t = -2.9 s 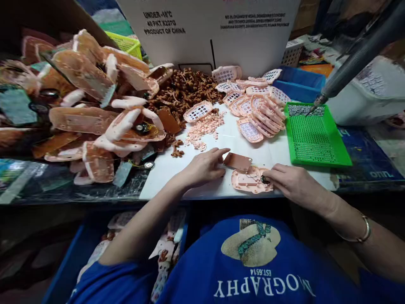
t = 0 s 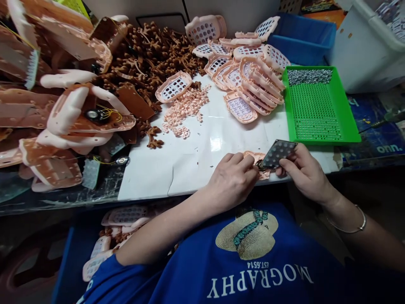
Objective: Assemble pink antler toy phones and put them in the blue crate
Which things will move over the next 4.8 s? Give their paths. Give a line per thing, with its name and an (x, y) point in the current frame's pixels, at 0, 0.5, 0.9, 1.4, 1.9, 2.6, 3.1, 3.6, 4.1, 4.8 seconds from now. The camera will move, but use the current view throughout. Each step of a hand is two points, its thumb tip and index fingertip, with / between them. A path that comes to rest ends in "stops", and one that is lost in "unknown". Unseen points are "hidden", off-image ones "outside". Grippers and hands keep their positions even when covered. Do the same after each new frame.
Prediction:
green keypad circuit board: (277, 155) (270, 151) (268, 151) (264, 152) (260, 153) (257, 153) (256, 153) stops
pink toy phone back shell: (256, 165) (256, 165) (255, 164) (254, 165) (254, 166) (254, 167) (257, 170) (258, 171) stops
left hand: (257, 174)/(253, 175) (258, 179)/(256, 172) (257, 179)/(258, 173) (256, 180)/(259, 172) (257, 180)/(259, 173) (255, 182)/(258, 173) (256, 181)/(259, 173) (256, 181)/(259, 174) (256, 181)/(259, 176) (256, 179)/(261, 171)
right hand: (280, 161)/(279, 155) (274, 153)/(267, 140) (273, 152)/(266, 131) (270, 152)/(263, 131) (267, 151)/(257, 133) (264, 151)/(257, 143) (263, 150)/(255, 142) (263, 150)/(252, 141) (263, 152)/(248, 143) (260, 150)/(248, 141)

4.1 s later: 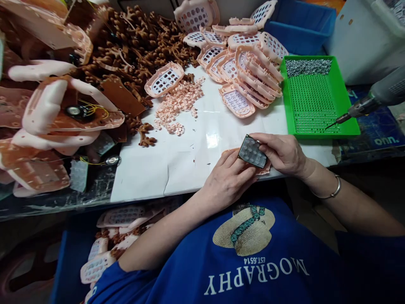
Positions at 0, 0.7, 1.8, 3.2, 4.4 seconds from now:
green keypad circuit board: (252, 152) (252, 150) (251, 150) (240, 164) (235, 167)
pink toy phone back shell: (258, 169) (258, 168) (260, 167) (241, 169) (235, 169)
left hand: (254, 178)/(257, 172) (254, 175)/(260, 167) (253, 175)/(257, 166) (232, 180)/(227, 150) (234, 181)/(222, 147)
right hand: (261, 148)/(245, 138) (258, 145)/(245, 137) (258, 146)/(249, 139) (244, 156)/(238, 154) (245, 174)/(240, 163)

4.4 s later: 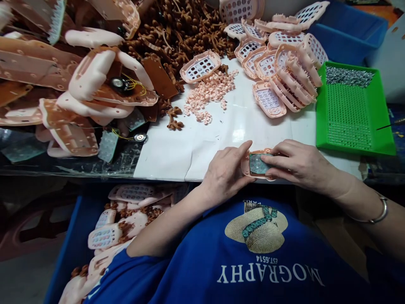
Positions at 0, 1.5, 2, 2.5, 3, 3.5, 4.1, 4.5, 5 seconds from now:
green keypad circuit board: (259, 164) (273, 160) (284, 159) (286, 159) (288, 161) (287, 161) (288, 161) (287, 161) (283, 158)
pink toy phone back shell: (259, 166) (275, 162) (286, 161) (286, 161) (288, 163) (287, 163) (287, 163) (288, 163) (284, 161)
left hand: (256, 178)/(253, 142) (262, 168)/(276, 160) (273, 167)/(286, 159) (275, 168)/(287, 161) (279, 171)/(288, 162) (279, 172)/(286, 161) (281, 172)/(286, 162) (280, 171)/(286, 161) (271, 167)/(285, 158)
right hand: (268, 173)/(262, 162) outside outside outside unknown

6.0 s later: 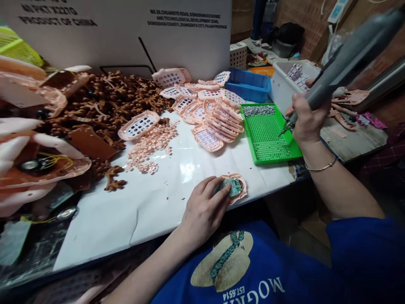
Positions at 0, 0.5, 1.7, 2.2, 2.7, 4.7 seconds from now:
green keypad circuit board: (232, 187) (222, 193) (218, 198) (223, 193) (211, 193) (218, 191)
pink toy phone back shell: (233, 188) (224, 195) (220, 202) (225, 194) (213, 194) (220, 191)
gray electric screwdriver: (339, 69) (259, 165) hidden (250, 156) (261, 157) (262, 163)
left hand: (226, 197)/(232, 187) (211, 186)/(214, 177) (217, 190)/(216, 191) (217, 202)/(217, 183) (215, 207)/(209, 183) (212, 205)/(209, 185)
right hand: (295, 95)/(308, 86) (210, 195)/(216, 156) unknown

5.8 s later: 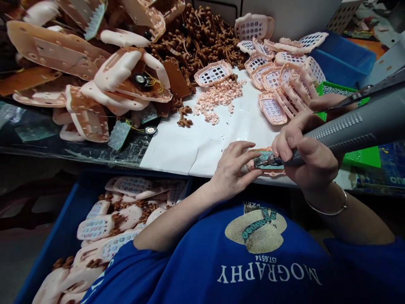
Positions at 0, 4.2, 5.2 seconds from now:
green keypad circuit board: (266, 160) (248, 159) (254, 162)
pink toy phone back shell: (267, 163) (249, 161) (254, 164)
gray electric screwdriver: (354, 128) outside outside
left hand: (262, 171)/(263, 156) (191, 10)/(193, 23) (287, 126)/(279, 136)
right hand: (298, 141)/(306, 104) (272, 156)/(267, 152) (288, 151)/(281, 145)

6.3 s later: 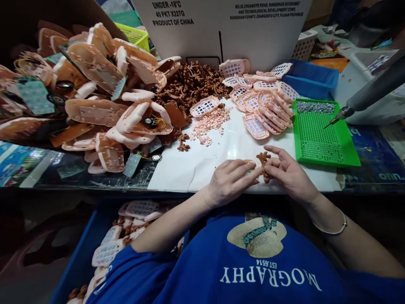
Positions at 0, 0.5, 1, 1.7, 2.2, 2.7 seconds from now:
left hand: (253, 180)/(259, 169) (247, 184)/(249, 164) stops
right hand: (264, 167)/(263, 150) (258, 175)/(256, 159) (257, 173)/(252, 158) (255, 164)/(252, 158) (256, 163)/(256, 162) (256, 162)/(256, 163)

